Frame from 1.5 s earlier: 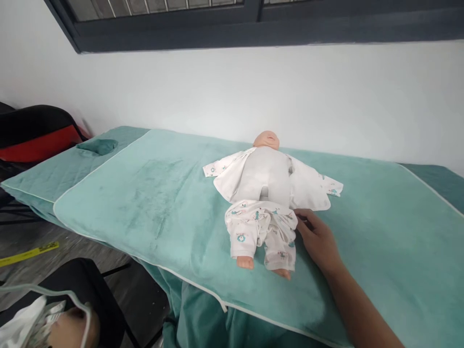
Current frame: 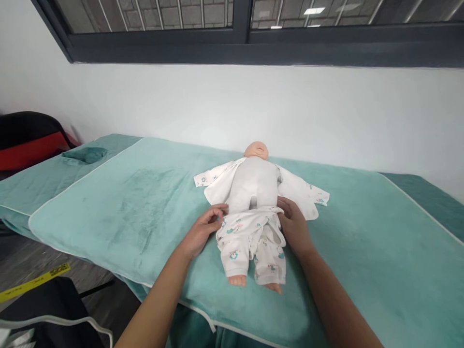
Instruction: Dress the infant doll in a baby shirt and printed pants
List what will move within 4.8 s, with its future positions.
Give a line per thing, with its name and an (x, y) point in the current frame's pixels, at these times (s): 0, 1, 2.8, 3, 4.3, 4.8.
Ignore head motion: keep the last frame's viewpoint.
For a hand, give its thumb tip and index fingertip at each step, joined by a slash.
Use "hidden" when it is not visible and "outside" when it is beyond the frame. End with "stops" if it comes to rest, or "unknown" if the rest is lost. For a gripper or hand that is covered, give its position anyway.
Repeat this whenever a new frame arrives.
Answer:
printed baby pants: (252, 238) (247, 229) (246, 224) (246, 224) (247, 225) (247, 221)
infant doll: (255, 177) (255, 177) (255, 165) (256, 165) (255, 154) (255, 154)
left hand: (226, 221)/(222, 223) (231, 188)/(229, 191) (231, 198)/(231, 192) (232, 196)/(233, 191) (233, 178)/(235, 174) (241, 167)/(237, 175)
right hand: (275, 212)/(277, 200) (278, 193)/(275, 190) (274, 195)/(274, 197) (275, 196)/(275, 198) (277, 183)/(276, 185) (263, 166)/(269, 170)

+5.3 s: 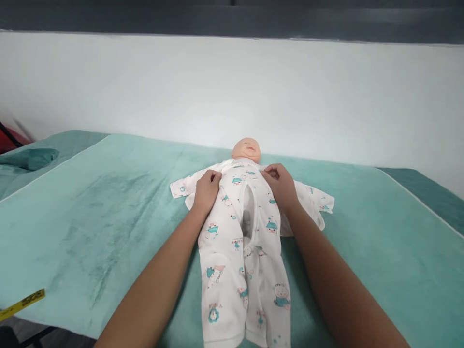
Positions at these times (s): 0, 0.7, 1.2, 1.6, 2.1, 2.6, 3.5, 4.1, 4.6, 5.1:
printed baby pants: (242, 244) (245, 243) (249, 237) stops
left hand: (221, 176)/(221, 182) (224, 203)/(229, 193) (230, 193)/(227, 189) (233, 194)/(233, 188) (232, 192)/(230, 187) (233, 184)/(232, 179) (229, 191)/(225, 184) (223, 171)/(226, 169) (222, 174)/(226, 170) (221, 170)/(221, 173)
right hand: (262, 173)/(266, 174) (269, 194)/(269, 196) (271, 191)/(278, 194) (269, 192)/(274, 183) (269, 198)/(260, 193) (268, 192)/(262, 191) (268, 193)/(263, 189) (271, 189)/(268, 184) (269, 171)/(267, 168) (256, 165)/(261, 171)

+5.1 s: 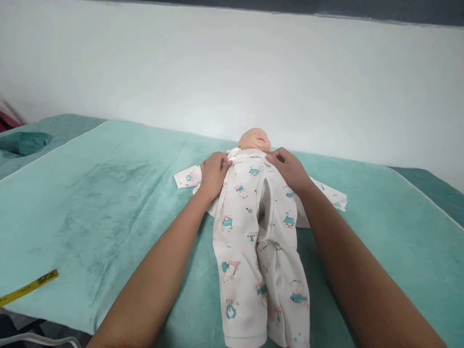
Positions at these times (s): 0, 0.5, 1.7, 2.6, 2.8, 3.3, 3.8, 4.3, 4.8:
printed baby pants: (258, 236) (258, 234) (256, 231) (256, 247) (262, 260) (261, 256) (265, 260) (264, 261) (264, 272)
left hand: (230, 162)/(229, 165) (228, 162)/(232, 159) (233, 179)/(234, 157) outside/(242, 324) outside/(238, 331) outside outside outside (220, 317)/(231, 314)
right hand: (268, 158)/(273, 164) (270, 157)/(272, 159) (271, 183)/(270, 163) (266, 346)/(250, 343) outside outside/(302, 338) outside outside outside

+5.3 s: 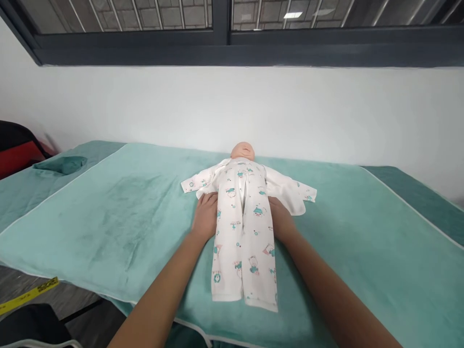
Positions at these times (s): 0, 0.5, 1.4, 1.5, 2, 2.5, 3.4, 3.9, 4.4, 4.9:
printed baby pants: (244, 232) (239, 231) (240, 232) (242, 233) (240, 258) stops
long-sleeved baby shirt: (268, 184) (268, 184) (268, 184) (268, 184) (268, 184) (267, 190) (241, 191) (242, 190) (241, 193) (241, 196)
right hand: (259, 212)/(255, 211) (254, 215)/(244, 212) (255, 224)/(249, 226) (258, 226)/(254, 231) (284, 241)/(268, 237) (295, 211)/(301, 208) (258, 221)/(255, 213) (264, 214)/(266, 225) (244, 163)/(248, 167) (250, 158)/(250, 164)

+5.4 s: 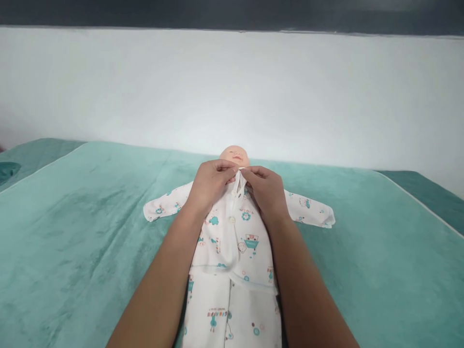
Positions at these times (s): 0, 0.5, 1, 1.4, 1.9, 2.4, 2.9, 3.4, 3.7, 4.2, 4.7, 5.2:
left hand: (239, 170)/(241, 173) (238, 172)/(240, 171) (238, 171)/(234, 173) (239, 173)/(233, 172) (241, 172)/(236, 168) (234, 176)/(236, 167) (229, 174)/(237, 175) (226, 174)/(236, 175) (226, 176)/(234, 177) (229, 199)/(234, 201) (231, 197)/(233, 206) (231, 197)/(232, 209)
right hand: (243, 172)/(240, 175) (242, 172)/(241, 172) (240, 174)/(238, 173) (238, 177)/(238, 174) (236, 184)/(232, 176) (242, 174)/(239, 174) (243, 176)/(240, 176) (248, 178)/(239, 182) (244, 183)/(234, 182) (231, 207)/(241, 209) (241, 198)/(241, 205) (239, 200)/(240, 201)

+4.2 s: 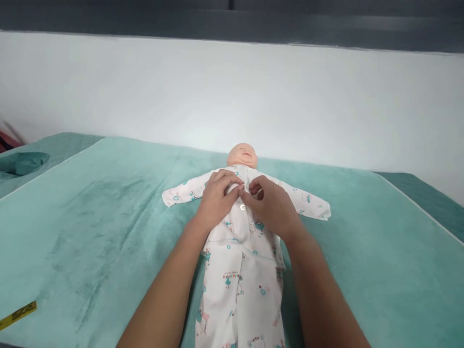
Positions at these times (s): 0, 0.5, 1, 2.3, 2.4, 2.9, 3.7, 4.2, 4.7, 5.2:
left hand: (240, 186)/(245, 188) (243, 183)/(244, 191) (243, 184)/(243, 194) (241, 191)/(245, 194) (241, 191)/(245, 194) (240, 187)/(245, 193) (241, 185)/(244, 192) (240, 186)/(243, 188) (242, 203)/(243, 209) (243, 208)/(240, 211)
right hand: (243, 192)/(251, 195) (252, 185)/(251, 191) (250, 186)/(251, 188) (247, 195)/(242, 182) (250, 192)/(247, 184) (249, 189)/(247, 185) (248, 187)/(246, 186) (249, 187)/(248, 183) (244, 208)/(257, 214) (250, 206)/(257, 215)

